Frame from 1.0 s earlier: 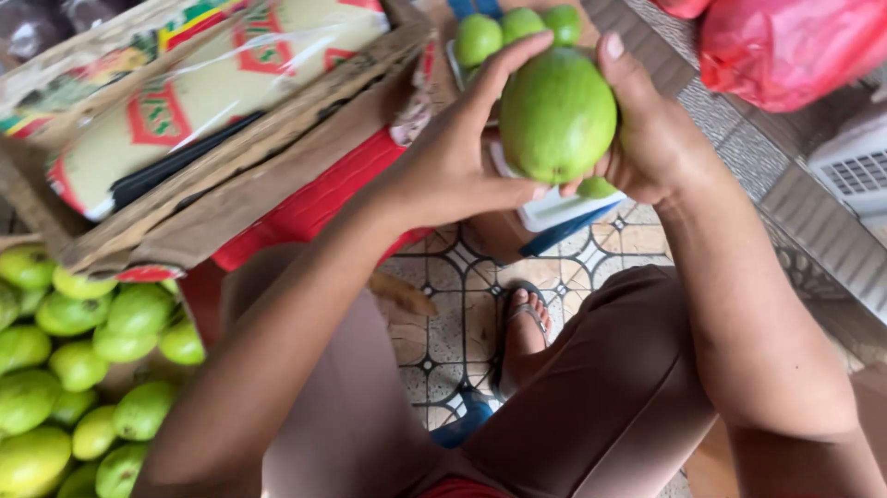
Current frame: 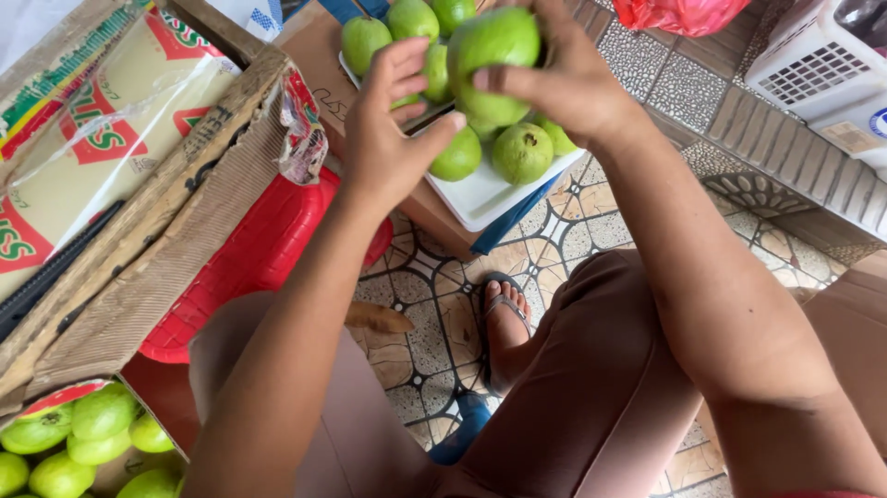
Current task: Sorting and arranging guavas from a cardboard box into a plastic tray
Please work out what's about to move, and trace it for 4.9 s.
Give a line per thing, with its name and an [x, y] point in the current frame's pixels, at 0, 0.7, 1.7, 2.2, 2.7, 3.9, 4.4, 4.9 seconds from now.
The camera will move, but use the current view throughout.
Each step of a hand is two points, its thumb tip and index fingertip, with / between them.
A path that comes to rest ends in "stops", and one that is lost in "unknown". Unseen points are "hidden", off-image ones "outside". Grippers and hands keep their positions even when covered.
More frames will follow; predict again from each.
large green guava: [495, 58] [524, 20] [461, 173] [454, 174] [457, 181] [470, 185] stops
green guava: [455, 152] [466, 156] [416, 100] [425, 107] [435, 121] [444, 132] stops
left hand: [461, 122]/[425, 50] [487, 190]/[447, 125] [442, 130]/[399, 88] [445, 123]/[399, 101] [457, 129]/[409, 111] [457, 127]/[423, 118] [429, 96]/[411, 128] [420, 94]/[414, 134]
right hand: [481, 80]/[496, 14] outside [431, 118]/[436, 105] [453, 213]/[454, 143] [460, 211]/[467, 147] [466, 220]/[487, 166] [572, 61]/[585, 83] [558, 67]/[554, 97]

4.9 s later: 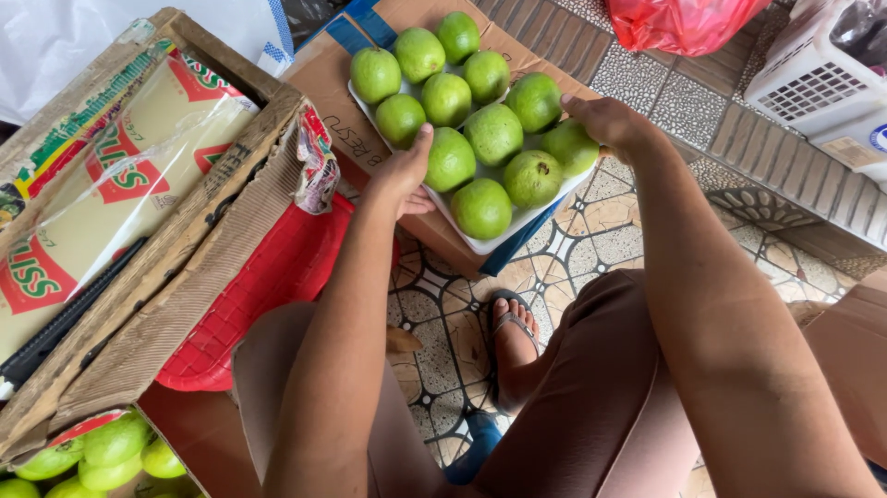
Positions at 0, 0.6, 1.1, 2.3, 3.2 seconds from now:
left hand: [428, 122]/[421, 158] [437, 136]/[429, 160] [404, 126]/[406, 159] [433, 138]/[424, 165] [431, 143]/[429, 172]

